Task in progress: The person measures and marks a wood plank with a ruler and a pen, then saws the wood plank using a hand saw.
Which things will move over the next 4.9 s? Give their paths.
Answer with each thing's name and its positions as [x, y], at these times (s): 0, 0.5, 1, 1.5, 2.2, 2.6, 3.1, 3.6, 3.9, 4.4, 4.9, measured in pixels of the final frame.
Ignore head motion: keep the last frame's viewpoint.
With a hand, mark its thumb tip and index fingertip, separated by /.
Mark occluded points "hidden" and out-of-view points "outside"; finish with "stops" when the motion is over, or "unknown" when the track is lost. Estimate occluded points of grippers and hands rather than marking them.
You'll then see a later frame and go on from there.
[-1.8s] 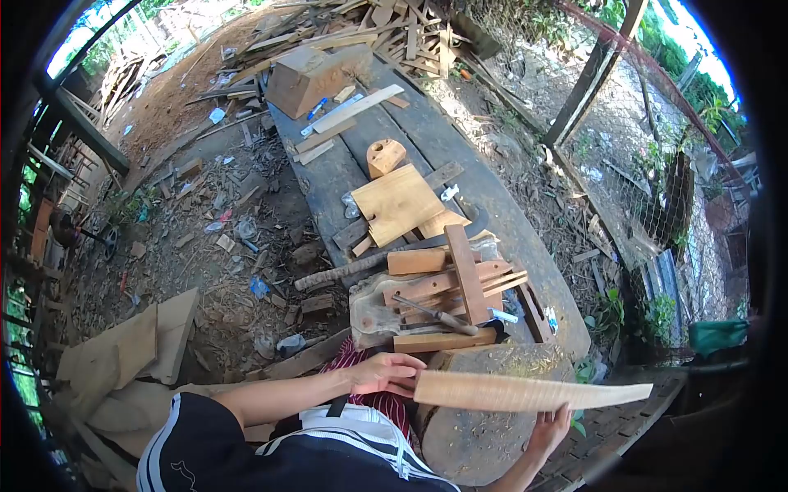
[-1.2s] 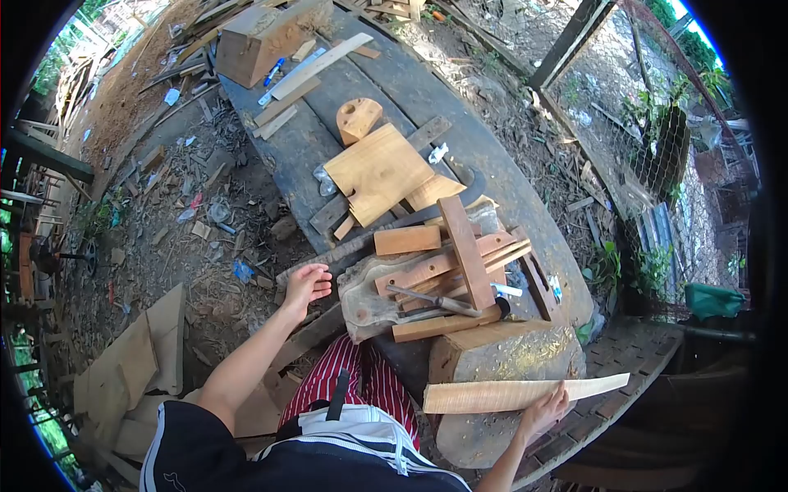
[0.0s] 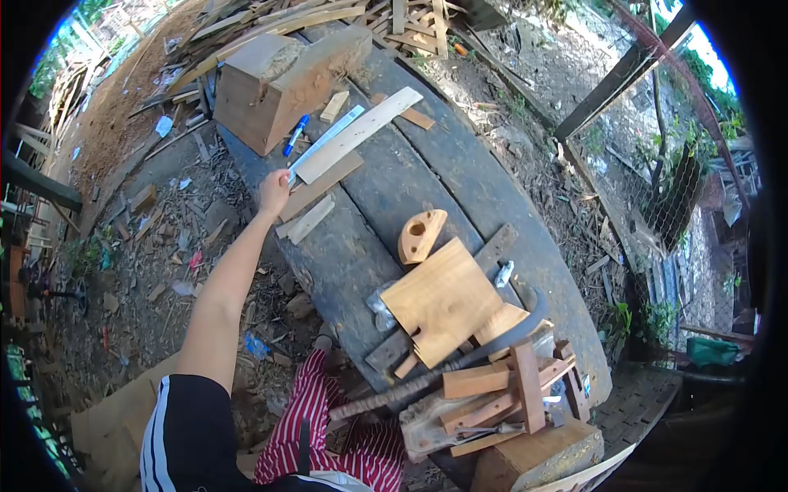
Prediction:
long tapered wood plank: [585, 476] [567, 485] [567, 485] [567, 485] [567, 485] [567, 485] [567, 485] [567, 485] [567, 485] [565, 475] [569, 468]
blue marker pen: [297, 133] [302, 129] [408, 391] outside outside [594, 438] [527, 438] [536, 458] [565, 481] [580, 487] [580, 488]
small blue marker cap: [288, 149] [320, 273] [368, 405] [476, 485] [479, 464] [411, 393] [318, 275] [259, 184] [394, 372] [426, 444] [432, 418]
metal ruler: [324, 140] [324, 140] [324, 140] [324, 140] [324, 140] [324, 140] [325, 142] [314, 133] [537, 407] [541, 473] [549, 454]
left hand: [287, 176]/[289, 174] [303, 141]/[295, 140] [381, 395]/[391, 387] [483, 410]/[482, 407] outside [413, 422]/[414, 438] [291, 174]/[286, 165] [296, 183]/[292, 183] [482, 440]/[479, 433] outside [513, 486]/[511, 481]
right hand: [565, 489]/[580, 484] [498, 462]/[519, 452] [401, 381]/[401, 372] [535, 488]/[531, 482] outside [610, 439]/[605, 430] [544, 435]/[535, 434] [549, 453]/[539, 452] [560, 475]/[554, 475] [576, 483]/[583, 480] [578, 482]/[581, 477]

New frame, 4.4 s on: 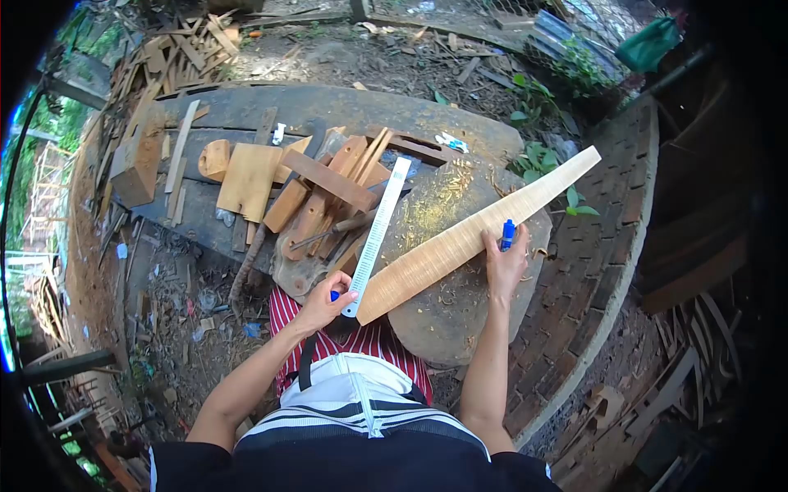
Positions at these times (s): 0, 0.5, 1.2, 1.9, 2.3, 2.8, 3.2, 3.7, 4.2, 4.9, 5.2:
blue marker pen: [507, 235] [524, 240] [449, 244] [412, 258] [415, 265] [421, 267] [415, 263] [416, 261] [418, 271] [426, 238] [471, 245]
small blue marker cap: [335, 295] [329, 271] [329, 267] [331, 266] [333, 265] [333, 276] [343, 272] [342, 288] [339, 287] [336, 285] hidden
metal ruler: [377, 236] [365, 209] [373, 212] [378, 219] [385, 217] [367, 212] [364, 208] [372, 224] [362, 245] [354, 230] [387, 234]
left hand: [357, 294]/[354, 290] [351, 267]/[348, 263] [350, 264]/[347, 261] [346, 261]/[346, 258] [352, 262]/[351, 257] [350, 265]/[350, 263] [355, 258]/[353, 259] [360, 275]/[358, 276] [368, 303]/[352, 302] [350, 271]/[352, 265] [407, 289]/[399, 285]
right hand: [487, 231]/[516, 228] [502, 231]/[520, 228] [453, 231]/[443, 238] [403, 250]/[405, 248] [404, 260]/[404, 255] [408, 266]/[405, 258] [402, 262]/[399, 255] [403, 257]/[400, 251] [406, 269]/[406, 260] [418, 238]/[419, 218] [457, 240]/[463, 224]

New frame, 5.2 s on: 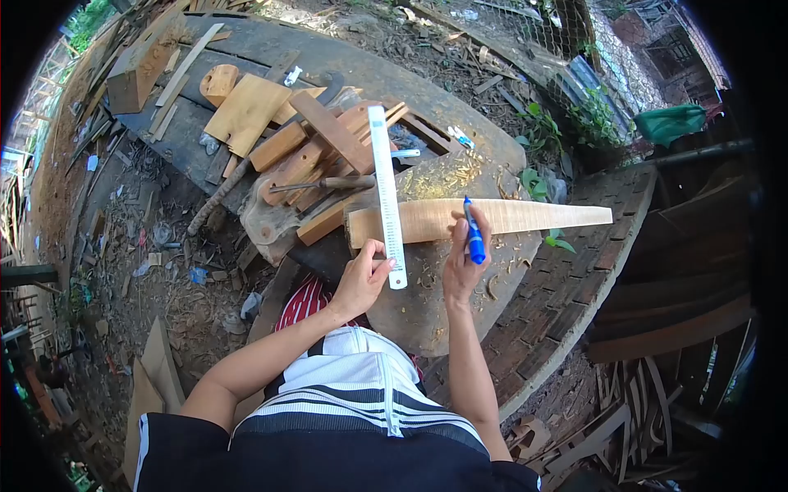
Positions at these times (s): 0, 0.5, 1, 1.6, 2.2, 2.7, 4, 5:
long tapered wood plank: [484, 216] [484, 216] [484, 216] [487, 218] [504, 240] [488, 216] [473, 216] [466, 217]
blue marker pen: [473, 231] [425, 270] [432, 285] [465, 294] [508, 300] [473, 281] [435, 282] [431, 287]
metal ruler: [388, 197] [396, 204] [397, 218] [447, 214] [511, 218] [449, 202] [405, 219] [399, 223]
left hand: [393, 260]/[385, 254] [391, 275]/[384, 284] [392, 176]/[386, 177] [396, 231]/[404, 205] [402, 270]/[416, 261] [399, 215]/[401, 203] [402, 238]/[395, 197] [401, 243]/[391, 196]
right hand: [462, 221]/[470, 209] [408, 269]/[417, 262] [418, 284]/[423, 279] [451, 286]/[456, 288] [496, 286]/[500, 290] [457, 272]/[464, 274] [425, 291]/[427, 279] [423, 296]/[423, 284]

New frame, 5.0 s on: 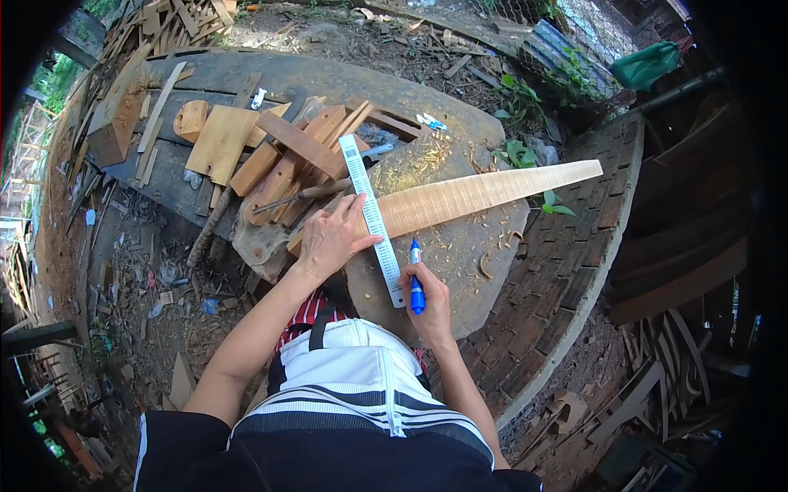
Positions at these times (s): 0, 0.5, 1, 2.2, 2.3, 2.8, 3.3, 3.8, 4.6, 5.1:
long tapered wood plank: [446, 199] [446, 199] [446, 199] [446, 199] [446, 199] [446, 199] [446, 199] [456, 199] [471, 242] [468, 235]
blue marker pen: [416, 277] [418, 275] [434, 268] [403, 220] [402, 220] [403, 219] [422, 214] [415, 197] [439, 269] [447, 239]
metal ruler: [372, 219] [372, 220] [373, 221] [371, 220] [371, 221] [372, 221] [372, 216] [375, 219] [270, 223] [294, 232]
left hand: [378, 238]/[360, 194] [380, 249]/[359, 196] [381, 250]/[359, 193] [377, 251]/[358, 194] [377, 251]/[359, 195] [377, 251]/[358, 194] [378, 255]/[364, 191] [381, 204]/[372, 171] [266, 176]/[268, 195] [320, 213]/[324, 220]
right hand: [410, 288]/[406, 275] [409, 285]/[408, 275] [424, 260]/[424, 247] [391, 215]/[395, 205] [390, 215]/[394, 206] [390, 216]/[392, 206] [407, 216]/[413, 190] [408, 226]/[399, 182] [431, 285]/[427, 268] [429, 267]/[436, 224]

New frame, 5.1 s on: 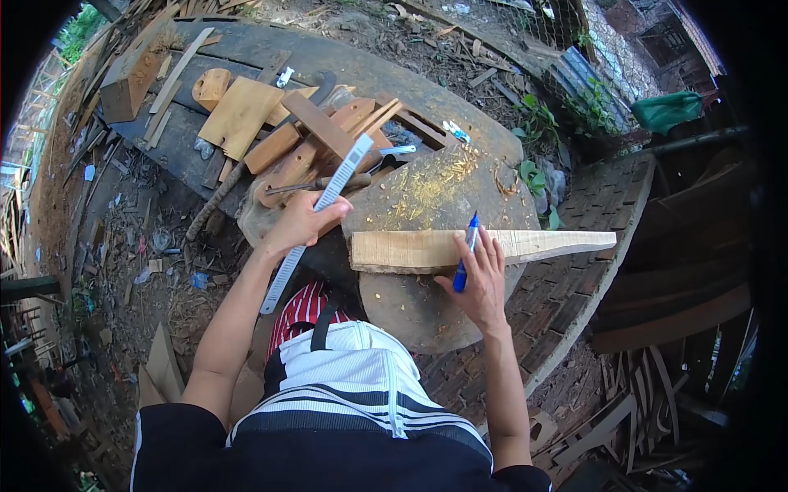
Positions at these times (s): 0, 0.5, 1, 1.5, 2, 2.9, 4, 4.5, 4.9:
long tapered wood plank: [480, 248] [472, 216] [256, 63] [224, 87] stops
blue marker pen: [467, 252] [446, 202] [461, 190] [449, 219] [449, 216] [451, 217] [456, 216] [325, 201] [248, 250]
small blue marker cap: hidden hidden hidden hidden hidden hidden hidden [280, 162] [223, 185]
metal ruler: [315, 221] [331, 230] [215, 113] [232, 119] [273, 117] [269, 113] [267, 156] [280, 200] [255, 238]
left hand: [346, 207]/[347, 214] [351, 247]/[361, 198] [207, 131]/[197, 112] [233, 108]/[236, 96] [289, 108]/[289, 97] [296, 97]/[298, 95] [262, 103]/[268, 116] [266, 140]/[267, 148] [207, 186]/[221, 203]
right hand: [444, 276]/[459, 236] [433, 245]/[430, 190] [437, 204]/[455, 171] [432, 224]/[449, 203] [433, 220]/[448, 202] [433, 221]/[448, 202] [433, 223]/[450, 202] [326, 212]/[328, 180] [245, 255]/[250, 233]

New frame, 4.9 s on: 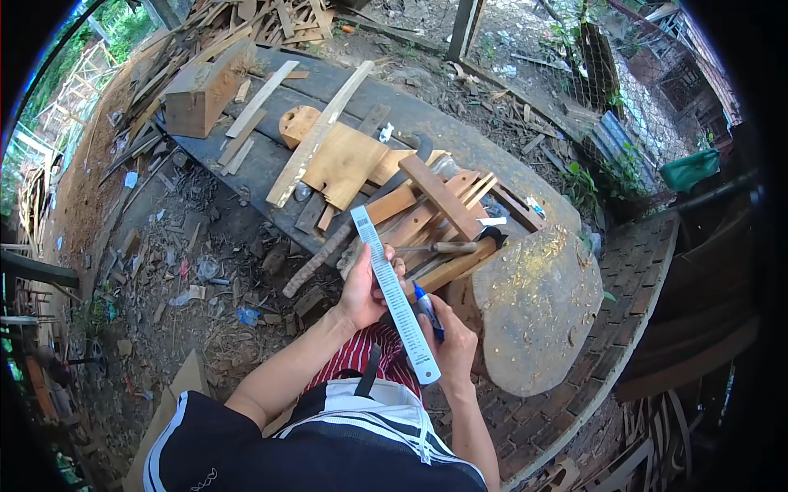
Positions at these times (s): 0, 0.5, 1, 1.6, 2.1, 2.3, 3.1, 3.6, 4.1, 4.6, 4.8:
blue marker pen: [428, 311] [325, 324] [335, 214] [160, 166] [168, 158] [170, 155] [163, 163] [217, 150] [254, 173] [264, 170] [269, 180]
small blue marker cap: [369, 240] [292, 252] [235, 262] [163, 165] [164, 150] [168, 150] [163, 157] [217, 145] [265, 158] [277, 158] [277, 164]
metal ruler: [394, 295] [313, 304] [341, 212] [326, 186] stops
square notched wooden board: [342, 165] [342, 165] [342, 165] [342, 165] [342, 165] [342, 165] [342, 165] [342, 165] [343, 166] [333, 141] [343, 159]
left hand: [367, 240]/[388, 262] [264, 270]/[298, 284] [237, 248]/[246, 245] [161, 156]/[166, 168] [163, 135]/[169, 150] [168, 134]/[173, 148] [167, 139]/[170, 155] [224, 146]/[229, 152] [267, 163]/[273, 155] [278, 163]/[284, 155] [281, 166]/[285, 165]
right hand: [424, 315]/[432, 296] [304, 338]/[319, 319] [321, 220]/[325, 217] [160, 165]/[165, 167] [170, 161]/[175, 163] [168, 157]/[177, 158] [158, 166]/[162, 171] [211, 152]/[210, 159] [348, 195]/[363, 199] [318, 154]/[324, 162] [328, 180]/[327, 190]

